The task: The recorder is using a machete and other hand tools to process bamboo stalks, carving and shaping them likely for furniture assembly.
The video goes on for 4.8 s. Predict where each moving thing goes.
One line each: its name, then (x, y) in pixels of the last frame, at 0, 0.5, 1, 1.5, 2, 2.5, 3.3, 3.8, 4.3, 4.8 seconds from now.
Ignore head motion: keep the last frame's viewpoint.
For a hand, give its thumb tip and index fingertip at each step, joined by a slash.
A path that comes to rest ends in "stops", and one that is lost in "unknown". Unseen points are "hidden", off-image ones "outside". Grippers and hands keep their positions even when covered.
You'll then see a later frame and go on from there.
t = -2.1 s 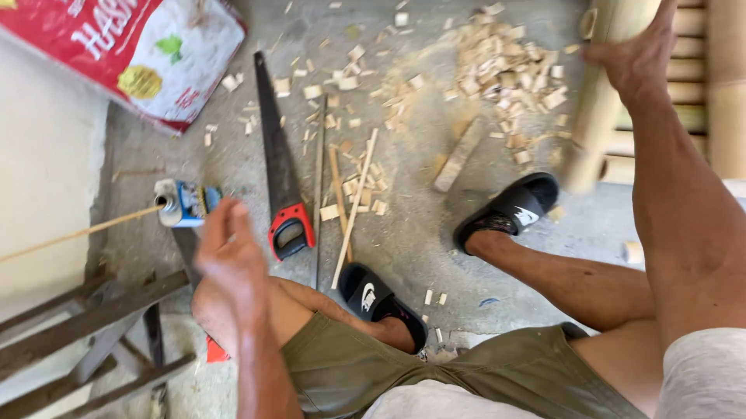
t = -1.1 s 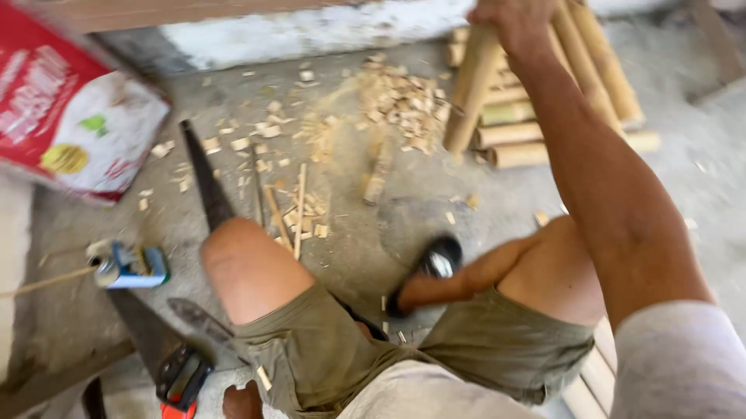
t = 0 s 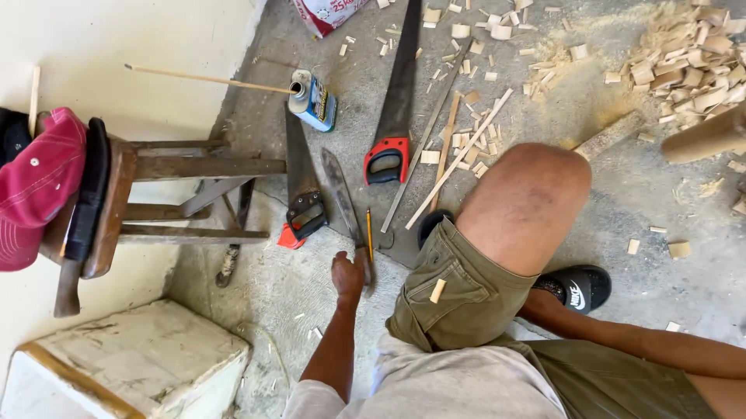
machete with wooden handle: (347, 214) (359, 203) (402, 201) (583, 96) outside outside outside outside outside outside
left hand: (358, 256)/(346, 256) (368, 258)/(351, 257) (388, 252)/(380, 258) (515, 235)/(492, 208) (690, 324)/(687, 306) outside/(721, 314) outside/(737, 326) outside/(726, 314) outside outside

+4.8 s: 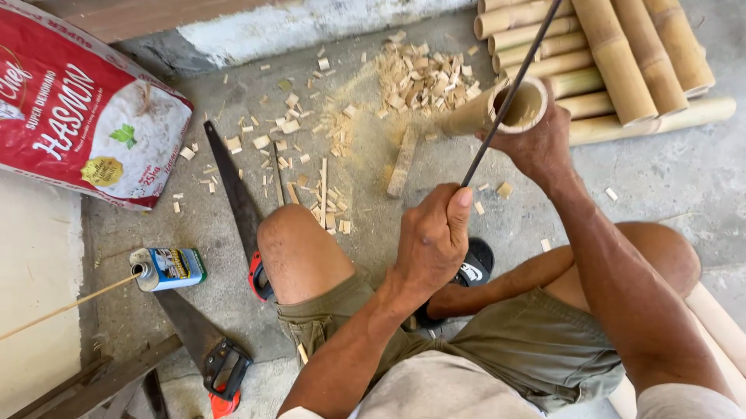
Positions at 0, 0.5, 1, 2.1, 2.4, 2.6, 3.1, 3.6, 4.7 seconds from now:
machete with wooden handle: (497, 121) (482, 119) (491, 120) (481, 120) (499, 124) (487, 121) stops
left hand: (465, 194)/(463, 202) (450, 187)/(449, 205) (461, 191)/(455, 200) (448, 192)/(452, 215) (464, 195)/(462, 201) (458, 191)/(454, 200) (462, 194)/(459, 206) stops

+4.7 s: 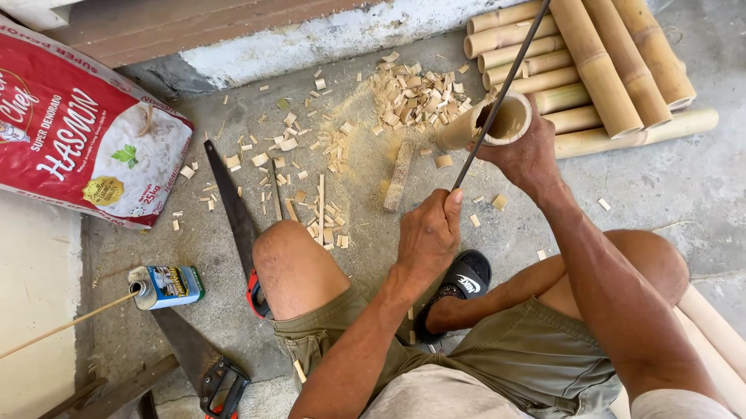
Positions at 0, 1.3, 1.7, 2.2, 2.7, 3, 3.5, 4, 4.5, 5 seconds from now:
bamboo tube with notched end: (480, 126) (468, 131) (475, 129) (491, 121) (503, 121) stops
machete with wooden handle: (485, 128) (470, 136) (481, 138) (449, 137) (446, 142) (484, 146) (470, 148) (462, 148) (476, 166) (472, 173)
left hand: (459, 194)/(451, 208) (449, 193)/(439, 214) (471, 200)/(471, 225) (448, 196)/(459, 214) (451, 208)/(454, 224) (466, 215)/(461, 230) (461, 213)/(462, 231) (456, 213)/(453, 229) (459, 228)/(449, 248) (460, 219)/(457, 240)
right hand: (466, 150)/(498, 109) (467, 33)/(467, 15) (476, 154)/(494, 119) (485, 150)/(504, 119) (498, 140)/(525, 104) (492, 134)/(520, 104) (495, 135)/(520, 110) (495, 134)/(522, 110) (489, 140)/(508, 118) (484, 144)/(504, 119)

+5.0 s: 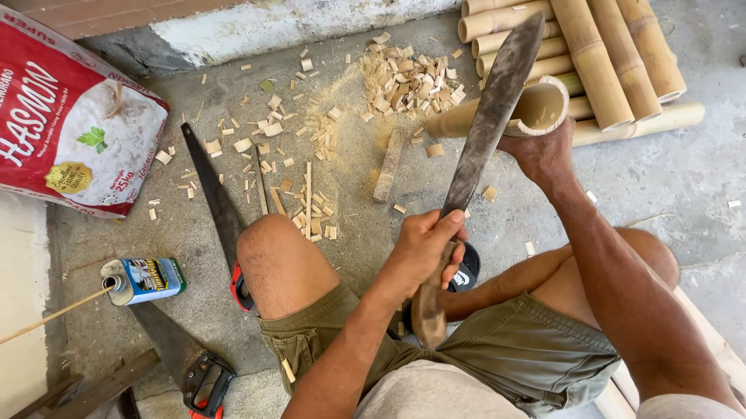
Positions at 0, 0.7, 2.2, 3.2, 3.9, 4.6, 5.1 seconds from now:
bamboo tube with notched end: (504, 114) (517, 96) (488, 124) (485, 128) (486, 129) (474, 131) (474, 131)
machete with wooden handle: (471, 169) (429, 169) (488, 130) (476, 131) (503, 125) (486, 124) (477, 137)
left hand: (457, 217)/(454, 238) (429, 240)/(430, 230) (460, 197)/(457, 202) (450, 193)/(452, 211) (467, 194)/(464, 193) (459, 192)/(448, 208) (455, 195)/(444, 211)
right hand: (482, 139)/(503, 112) (515, 92)/(563, 66) (467, 136)/(506, 94) (465, 137)/(502, 96) (468, 139)/(507, 100) (572, 32)/(583, 19) (505, 12)/outside

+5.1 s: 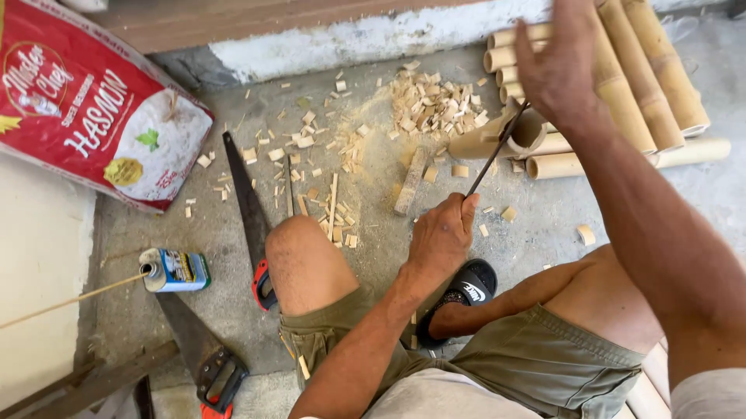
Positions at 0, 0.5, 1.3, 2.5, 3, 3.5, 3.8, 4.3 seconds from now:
bamboo tube with notched end: (495, 137) (506, 135) (517, 121) (521, 120) (521, 121) (504, 132) stops
machete with wooden handle: (501, 142) (506, 150) (499, 155) (468, 149) (483, 155) (486, 163) (487, 172) (509, 132)
left hand: (476, 196)/(464, 212) (476, 200)/(492, 226) (468, 215)/(476, 232) (461, 211)/(472, 232) (466, 223)/(470, 243) (470, 220)/(472, 240) (476, 230)/(481, 245) (471, 198)/(472, 212)
right hand: (534, 24)/outside (503, 156)/(532, 117) (520, 137)/(553, 99) (516, 135)/(564, 97) (511, 134)/(564, 93) (498, 155)/(534, 118) (495, 159)/(527, 118) (483, 155)/(526, 111)

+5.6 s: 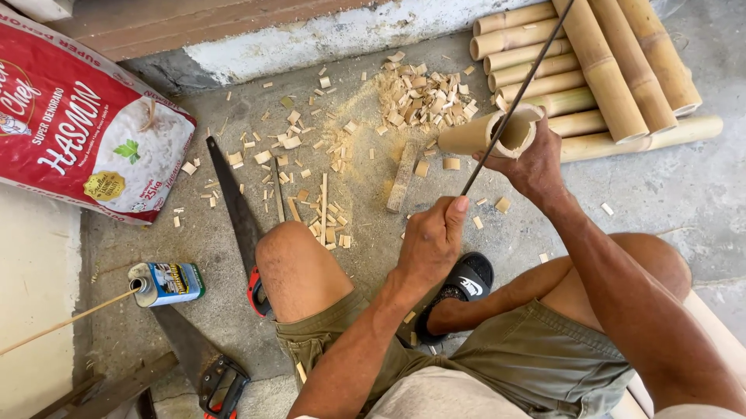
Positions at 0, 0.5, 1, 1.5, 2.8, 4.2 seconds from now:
machete with wooden handle: (494, 137) (494, 141) (493, 141) (498, 143) (461, 179) (501, 137)
left hand: (462, 201)/(461, 217) (461, 201)/(461, 226) (460, 205)/(458, 219) (464, 205)/(463, 215) (434, 230)/(458, 258) (462, 201)/(463, 207)
right hand: (474, 155)/(512, 116) (472, 158)/(511, 119) (471, 158)/(510, 116) (471, 158)/(509, 120) (488, 160)/(512, 114) (471, 159)/(507, 111)

